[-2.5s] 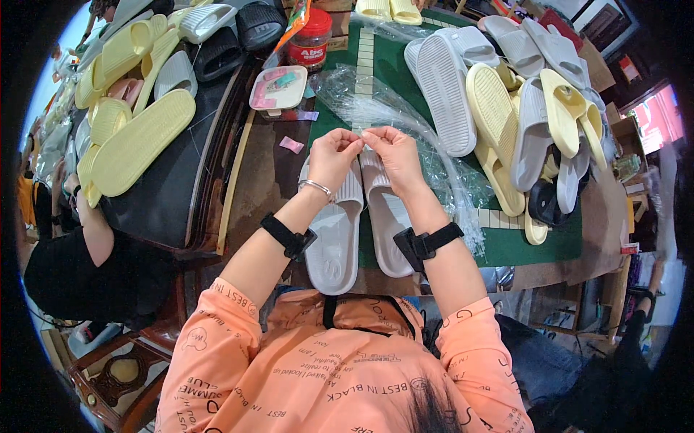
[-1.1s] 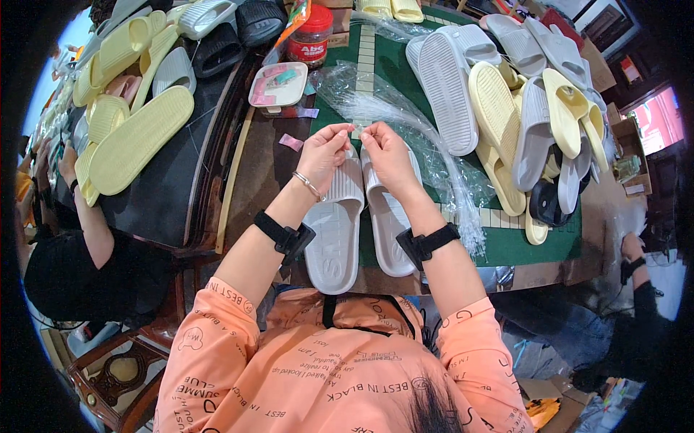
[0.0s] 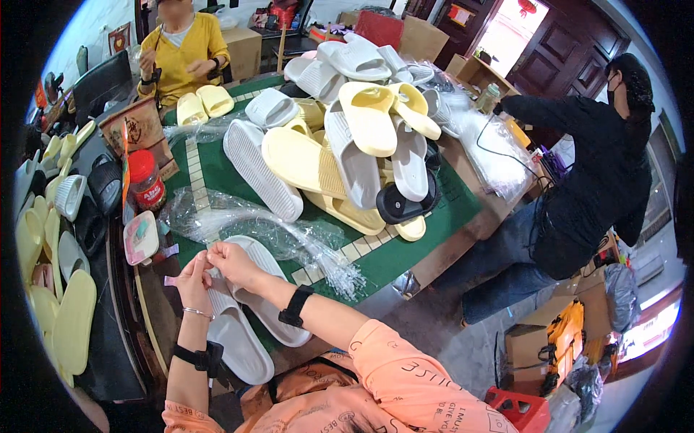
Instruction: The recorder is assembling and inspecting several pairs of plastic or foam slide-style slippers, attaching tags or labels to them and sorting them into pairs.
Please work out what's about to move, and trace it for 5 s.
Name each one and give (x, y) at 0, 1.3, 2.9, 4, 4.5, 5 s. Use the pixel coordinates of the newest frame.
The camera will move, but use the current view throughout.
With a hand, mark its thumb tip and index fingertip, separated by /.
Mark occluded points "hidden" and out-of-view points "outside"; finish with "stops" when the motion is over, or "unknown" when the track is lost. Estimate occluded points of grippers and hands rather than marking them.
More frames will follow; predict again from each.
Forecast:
grey slide slipper: (233, 330) (246, 301) (474, 227) stops
grey slide slipper: (268, 292) (276, 237) (450, 163) stops
yellow slide slipper: hidden hidden hidden (295, 313) (314, 303) (245, 318)
yellow slide slipper: hidden hidden (39, 217) (393, 296) (432, 311) (303, 310)
left hand: (200, 255)/(206, 252) (132, 282)/(129, 279) unknown
right hand: (210, 255)/(211, 260) (254, 315)/(263, 298) (375, 263)/(373, 248) (346, 328)/(348, 273) (400, 342)/(389, 286) (309, 290)/(306, 272)

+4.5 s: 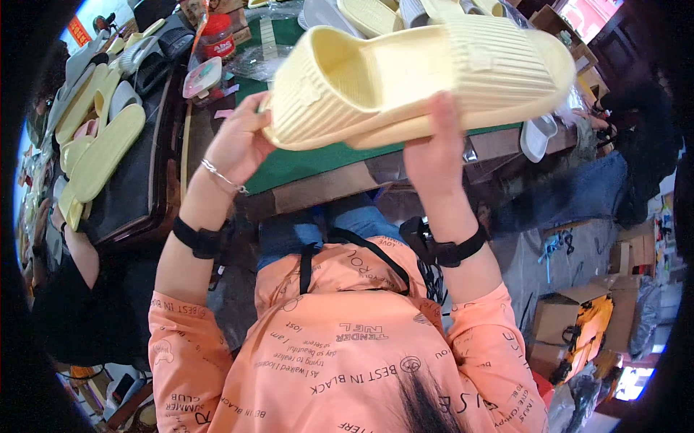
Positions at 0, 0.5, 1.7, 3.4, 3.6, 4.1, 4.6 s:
yellow slide slipper: (363, 87) (281, 157) (261, 141) (270, 157) stops
yellow slide slipper: (488, 78) (349, 125) (317, 118) stops
thin clear plastic tie: hidden hidden (418, 131) (388, 139) (382, 144) (332, 151) (268, 142)
left hand: (264, 108)/(274, 95) (246, 107)/(249, 102) (326, 169)/(324, 143) (352, 227)/(356, 230) (317, 235)/(327, 238) (323, 179)/(323, 178) (237, 111)/(241, 111)
right hand: (452, 91)/(443, 63) (360, 108)/(361, 101) (419, 129)/(425, 132) (402, 111)/(400, 107) (401, 111)/(398, 107) (350, 135)/(347, 127) (306, 164)/(307, 178)

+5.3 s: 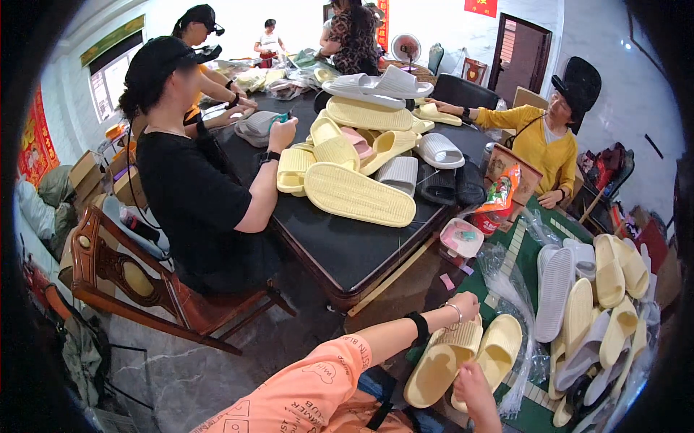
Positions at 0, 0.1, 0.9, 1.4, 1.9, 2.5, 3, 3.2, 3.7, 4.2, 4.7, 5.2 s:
yellow slide slipper: (490, 357) (490, 357) (490, 357) (495, 364) (500, 365) (514, 374) stops
thin clear plastic tie: (466, 341) (488, 348) (487, 350) (496, 331) (495, 328) (502, 325) (501, 313) (496, 318) stops
left hand: (478, 309)/(474, 312) (482, 304)/(480, 308) (505, 312)/(500, 316) (503, 318)/(498, 324) (500, 317)/(498, 323) (499, 316)/(496, 318) (498, 308)/(497, 312) (487, 310)/(488, 313) (488, 313)/(491, 314) (487, 314)/(489, 315) (495, 314)/(493, 314) (496, 316)/(494, 316)
right hand: (465, 370)/(463, 372) (488, 396)/(489, 393) (480, 383)/(481, 374) (481, 350)/(482, 351) (479, 350)/(482, 348) (498, 345)/(499, 348) (506, 320)/(505, 321) (509, 316)/(507, 317) (495, 322)/(495, 323) stops

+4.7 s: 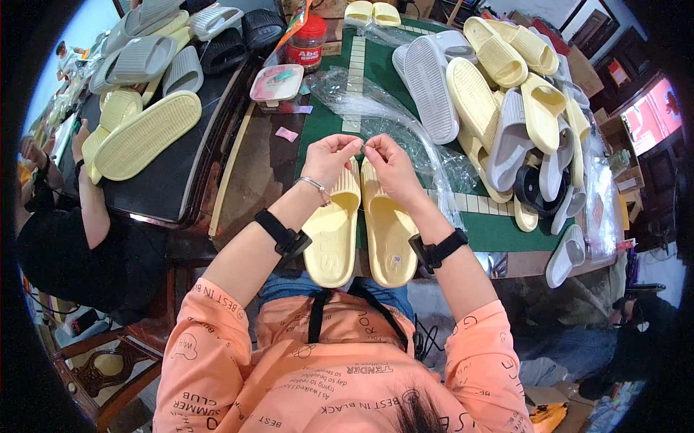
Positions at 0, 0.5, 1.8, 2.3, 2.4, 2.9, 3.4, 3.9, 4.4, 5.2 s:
yellow slide slipper: (333, 224) (333, 224) (363, 164) (560, 86) (563, 94) stops
yellow slide slipper: (389, 222) (389, 222) (445, 146) (592, 115) (588, 121) (583, 139) stops
yellow slide slipper: (147, 135) (147, 135) (147, 135) (147, 135) (147, 135) (149, 133) (159, 171) stops
grey slide slipper: (140, 61) (140, 61) (140, 61) (140, 61) (140, 61) (140, 61) (140, 61) (167, 56) (166, 41) (431, 191)
grey slide slipper: (105, 71) (105, 71) (105, 71) (105, 71) (105, 71) (105, 71) (105, 71) (120, 79) (125, 55) (580, 233)
left hand: (360, 142)/(360, 143) (362, 144)/(362, 144) (231, 134)/(253, 122) (187, 166)/(199, 157) (177, 161)/(189, 151) (172, 106)/(154, 87) (175, 175)/(177, 163) (171, 56)/(178, 64) (167, 48)/(173, 51) (330, 198)/(339, 189)
right hand: (367, 150)/(368, 152) (369, 149)/(368, 153) (386, 190)/(393, 169) (579, 81)/(583, 66) (575, 84)/(579, 70) (561, 133)/(564, 120) (514, 170)/(515, 159) (489, 202)/(492, 177) (478, 239)/(487, 214) (544, 261)/(538, 212)

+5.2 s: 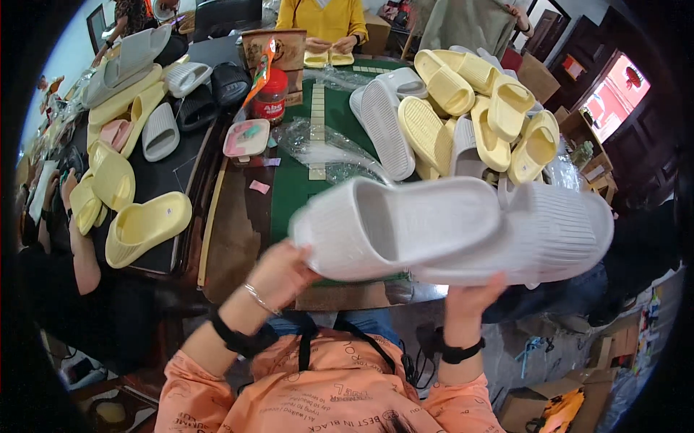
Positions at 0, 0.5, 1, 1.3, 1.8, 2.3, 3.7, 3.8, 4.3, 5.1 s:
grey slide slipper: (390, 225) (296, 243) (299, 241) (299, 241) (299, 241) (299, 241) (299, 241) (299, 241) (306, 244) (304, 249)
grey slide slipper: (526, 236) (366, 232) (354, 236) (357, 231) stops
thin clear plastic tie: hidden hidden hidden hidden (435, 261) (411, 251) (302, 228) (300, 227) (309, 209) (347, 249)
left hand: (303, 242)/(311, 233) (283, 162)/(287, 168) (291, 164)/(287, 161) (370, 260)/(374, 257) (412, 273)/(412, 274) (411, 260)/(409, 266) (295, 184)/(291, 186) (291, 180)/(285, 183) (306, 194)/(302, 196) (337, 176)/(331, 177)
right hand: (503, 267)/(494, 226) (393, 235)/(384, 224) (385, 242)/(385, 232) (446, 259)/(448, 262) (442, 262)/(446, 267) (418, 245)/(411, 250) (320, 262)/(310, 271) (316, 256)/(306, 265) (303, 216)/(298, 222) (371, 277)/(366, 269)

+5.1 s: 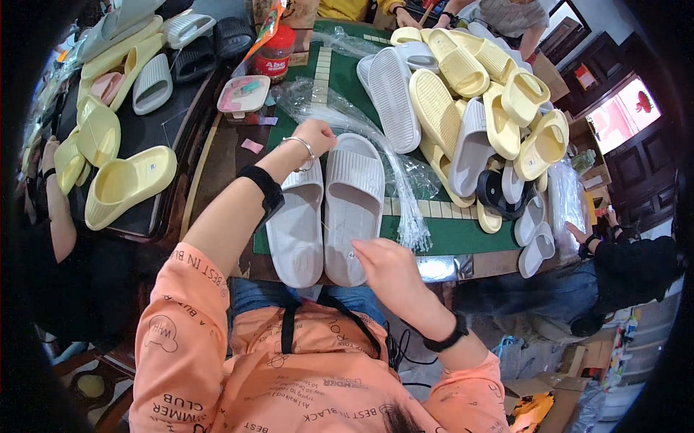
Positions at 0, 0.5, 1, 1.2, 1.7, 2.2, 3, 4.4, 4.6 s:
thin clear plastic tie: (339, 222) (338, 168) (340, 155) (340, 143) (325, 145) stops
left hand: (335, 143)/(328, 143) (342, 148)/(338, 149) (347, 139)/(342, 141) (333, 139)/(330, 141) (316, 138)/(317, 140) (321, 147)/(325, 145) (315, 144)/(323, 145) (322, 145)/(324, 148) (323, 145)/(324, 148)
right hand: (364, 255)/(359, 245) (335, 201)/(338, 204) (335, 203)/(339, 203) (346, 165)/(354, 155) (333, 148)/(331, 151) (339, 145)/(333, 147) (332, 149)/(330, 152) stops

